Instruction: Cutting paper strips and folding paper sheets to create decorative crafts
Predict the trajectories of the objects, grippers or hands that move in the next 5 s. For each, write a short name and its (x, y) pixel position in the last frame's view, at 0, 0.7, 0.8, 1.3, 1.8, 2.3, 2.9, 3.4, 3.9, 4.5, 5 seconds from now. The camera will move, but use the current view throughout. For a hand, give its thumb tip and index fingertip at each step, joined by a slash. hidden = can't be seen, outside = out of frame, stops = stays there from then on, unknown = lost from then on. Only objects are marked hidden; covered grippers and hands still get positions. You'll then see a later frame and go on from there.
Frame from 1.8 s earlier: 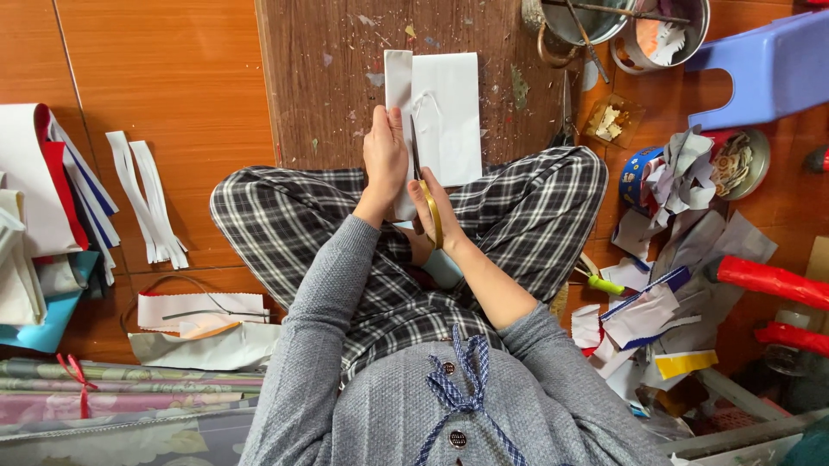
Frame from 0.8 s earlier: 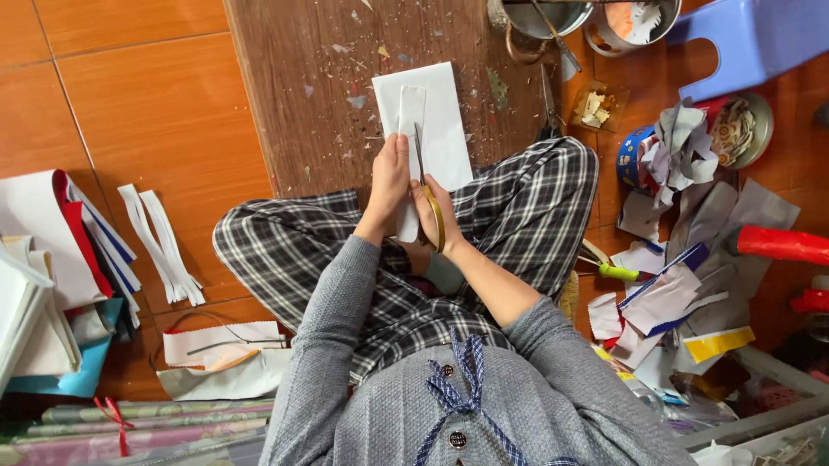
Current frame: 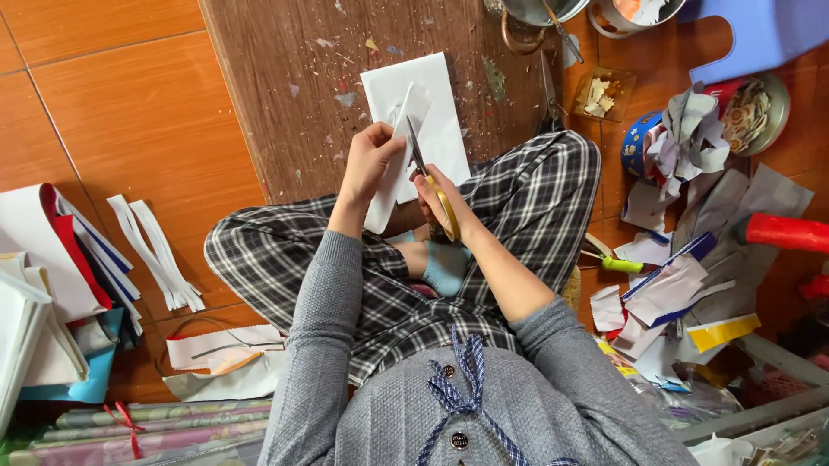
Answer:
gold-handled scissors: (427, 176) (424, 166) (423, 165) (442, 134) (429, 139) (414, 181) (421, 161) (412, 177) (415, 179) (421, 181) (434, 174)
folded white paper strip: (396, 158) (399, 150) (391, 146) (405, 162) (402, 149) (333, 99) (387, 160) (394, 171) (397, 183) stops
left hand: (407, 143)/(404, 142) (403, 133)/(400, 134) (392, 128)/(389, 130) (421, 151)/(416, 144) (392, 155)/(399, 149) (326, 113)/(331, 118) (377, 125)/(372, 126) (393, 135)/(388, 139) (395, 138)/(394, 141) (398, 133)/(396, 136) (414, 143)/(403, 131)
right hand: (415, 176)/(410, 181) (409, 175)/(411, 165) (413, 171)/(409, 168) (413, 153)/(431, 130) (405, 165)/(417, 140) (404, 193)/(412, 169) (404, 171)/(408, 163) (403, 181)/(399, 178) (401, 179)/(400, 181) (407, 185)/(407, 189) (423, 179)/(417, 179)

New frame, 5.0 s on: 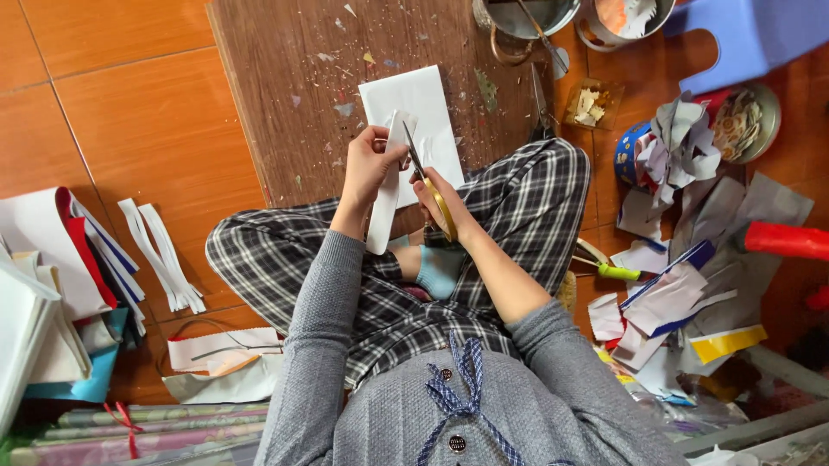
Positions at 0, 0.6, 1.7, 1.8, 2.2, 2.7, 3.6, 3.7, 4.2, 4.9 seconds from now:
gold-handled scissors: (425, 179) (424, 178) (428, 146) (429, 134) (409, 175) (413, 183) (414, 182) (415, 182) (431, 183) (428, 182)
folded white paper strip: (387, 184) (389, 179) (356, 173) (368, 170) (386, 184) (400, 200) (409, 210) (410, 210) (361, 173) (349, 177)
left hand: (406, 149)/(396, 137) (404, 145)/(394, 131) (345, 116)/(349, 120) (365, 121)/(365, 123) (379, 124)/(379, 131) (393, 144)/(393, 147) (402, 149)/(400, 154) (402, 150)/(400, 155) (368, 99)/(376, 101) (412, 144)/(412, 154)
right hand: (414, 183)/(410, 183) (411, 194)/(411, 175) (416, 173)/(427, 148) (417, 160)/(431, 133) (399, 182)/(396, 176) (400, 185)/(402, 187) (398, 181)/(403, 194) (399, 183)/(406, 196) (420, 189)/(418, 190) (412, 190)/(418, 183)

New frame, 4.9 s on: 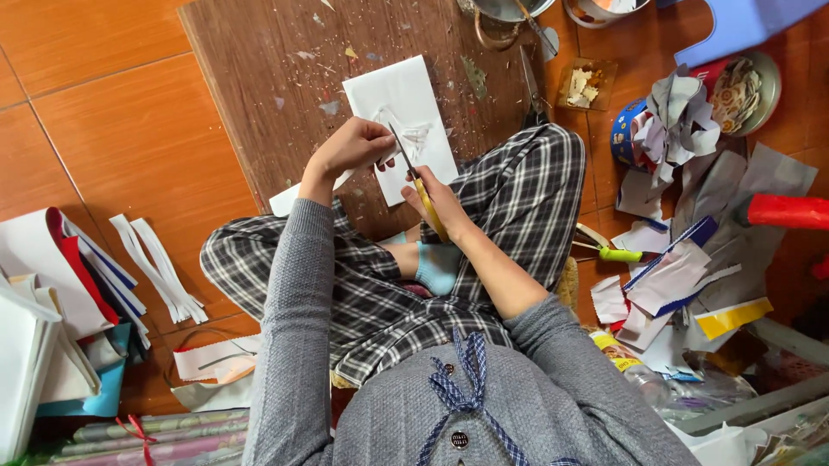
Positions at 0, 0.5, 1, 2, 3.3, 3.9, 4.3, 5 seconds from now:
gold-handled scissors: (416, 179) (414, 172) (413, 173) (414, 163) (367, 207) (365, 204) (362, 204) (358, 211)
folded white paper strip: (334, 179) (342, 172) (300, 196) (357, 163) (261, 188) (268, 191) (268, 188) (264, 127)
left hand: (396, 140)/(398, 151) (391, 137)/(392, 148) (395, 142)/(391, 150) (381, 106)/(385, 114) (328, 162)/(325, 172) (334, 163)/(336, 172) (338, 166)/(339, 175) (327, 165)/(332, 175)
right hand: (400, 188)/(406, 180) (406, 182)/(407, 176) (403, 182)/(405, 171) (397, 168)/(404, 167) (353, 219)/(354, 207) (350, 209)/(351, 212) (353, 220)/(345, 214) (351, 232)/(342, 223)

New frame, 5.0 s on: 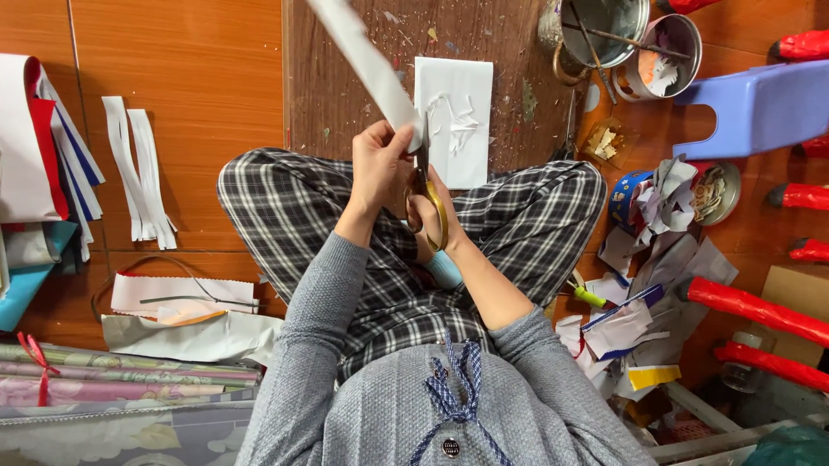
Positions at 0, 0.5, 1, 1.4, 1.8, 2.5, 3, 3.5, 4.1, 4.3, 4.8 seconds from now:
gold-handled scissors: (425, 177) (425, 185) (424, 185) (428, 184) (431, 183) (433, 181) (438, 174) (456, 190) (483, 179) (487, 180) (488, 183)
folded white paper strip: (369, 65) (389, 70) (395, 73) (411, 88) (419, 109) (428, 125) (440, 138) (382, 74) (413, 116) (419, 121) (421, 121)
left hand: (413, 124)/(411, 136) (408, 117)/(401, 129) (406, 115)/(401, 128) (415, 131)/(411, 139) (421, 132)/(416, 141) (427, 133)/(421, 142) (444, 148)/(433, 155) (449, 118)/(433, 110) (485, 141)/(461, 133) (490, 141)/(465, 134) (492, 142)/(468, 134)
right hand: (408, 195)/(406, 184) (410, 192)/(413, 195) (408, 194)/(410, 194) (418, 191)/(415, 189) (416, 180)/(413, 184) (418, 187)/(417, 184) (427, 177)/(426, 172) (437, 200)/(435, 190) (466, 182)/(465, 174) (471, 182)/(470, 175) (470, 188)/(469, 179)

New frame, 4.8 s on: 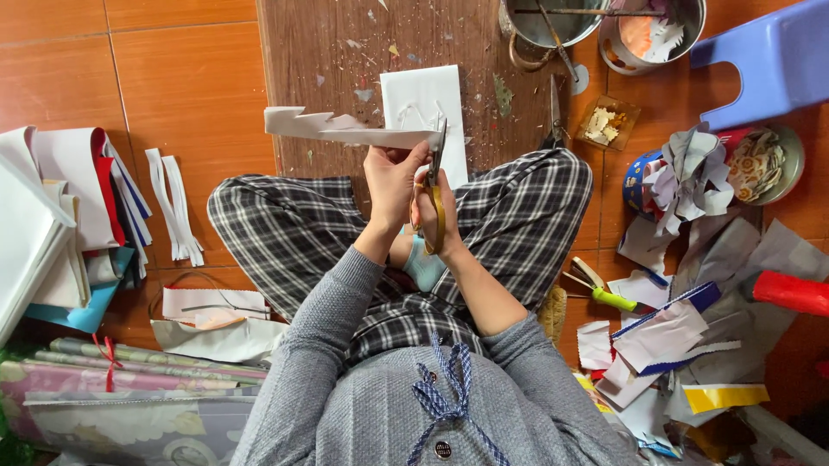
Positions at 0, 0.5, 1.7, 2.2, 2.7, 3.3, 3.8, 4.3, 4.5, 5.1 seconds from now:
gold-handled scissors: (433, 183) (429, 186) (411, 204) (409, 203) (406, 208) (410, 209) (424, 200) (415, 201) (416, 200) (425, 181)
folded white paper strip: (352, 132) (342, 110) (372, 96) (382, 120) (398, 172) (385, 154) (413, 139) (401, 151) (401, 150) (423, 141)
left hand: (426, 142)/(405, 138) (422, 147)/(397, 134) (387, 135)/(382, 146) (392, 141)/(380, 150) (395, 159)/(387, 178) (391, 157)/(380, 162) (407, 154)/(401, 153) (392, 105)/(395, 111) (394, 103)/(396, 112) (424, 175)/(416, 172)
right hand: (415, 189)/(414, 181) (409, 197)/(407, 188) (390, 208)/(397, 214) (389, 204)/(402, 214) (389, 208)/(395, 215) (389, 209)/(396, 214) (402, 197)/(405, 199) (401, 205)/(406, 210) (398, 199)/(402, 206) (407, 183)/(415, 183)

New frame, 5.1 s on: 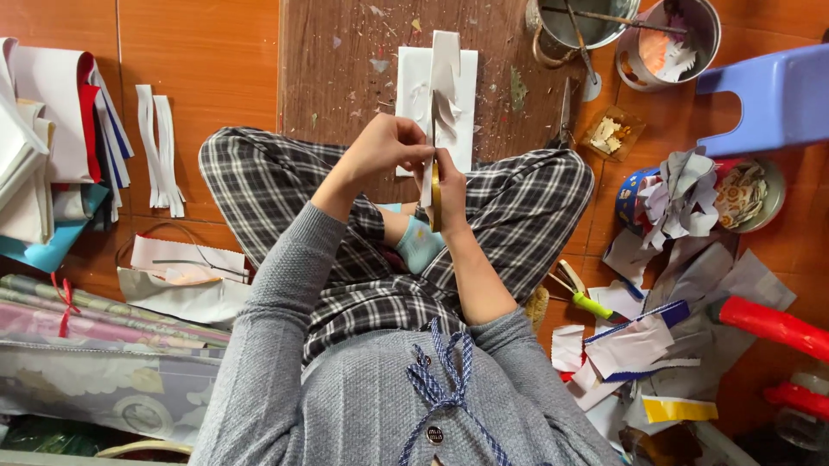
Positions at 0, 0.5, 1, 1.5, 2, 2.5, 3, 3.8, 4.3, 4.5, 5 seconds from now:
gold-handled scissors: (434, 162) (427, 165) (438, 161) (435, 149) (489, 116) (427, 145) (387, 197) (395, 185) (405, 187) (406, 187) (451, 148)
folded white paper strip: (440, 119) (401, 38) (421, 51) (431, 62) (430, 118) (400, 161) (398, 119) (419, 139) (412, 145) (412, 154) (470, 129)
left hand: (436, 154)/(428, 151) (421, 69)/(414, 76) (436, 87)/(429, 94) (435, 97)/(432, 99) (410, 163)/(409, 157) (392, 142)/(396, 138) (334, 97)/(338, 69) (375, 128)/(356, 99) (388, 136)/(385, 134) (387, 136)/(385, 135) (442, 99)/(439, 97)
right hand: (416, 161)/(423, 163) (412, 169)/(409, 165) (422, 159)/(416, 170) (421, 155)/(418, 160) (444, 120)/(479, 98) (401, 153)/(415, 129) (364, 210)/(367, 187) (377, 191)/(375, 189) (381, 194)/(380, 180) (385, 196)/(383, 186) (428, 153)/(430, 146)

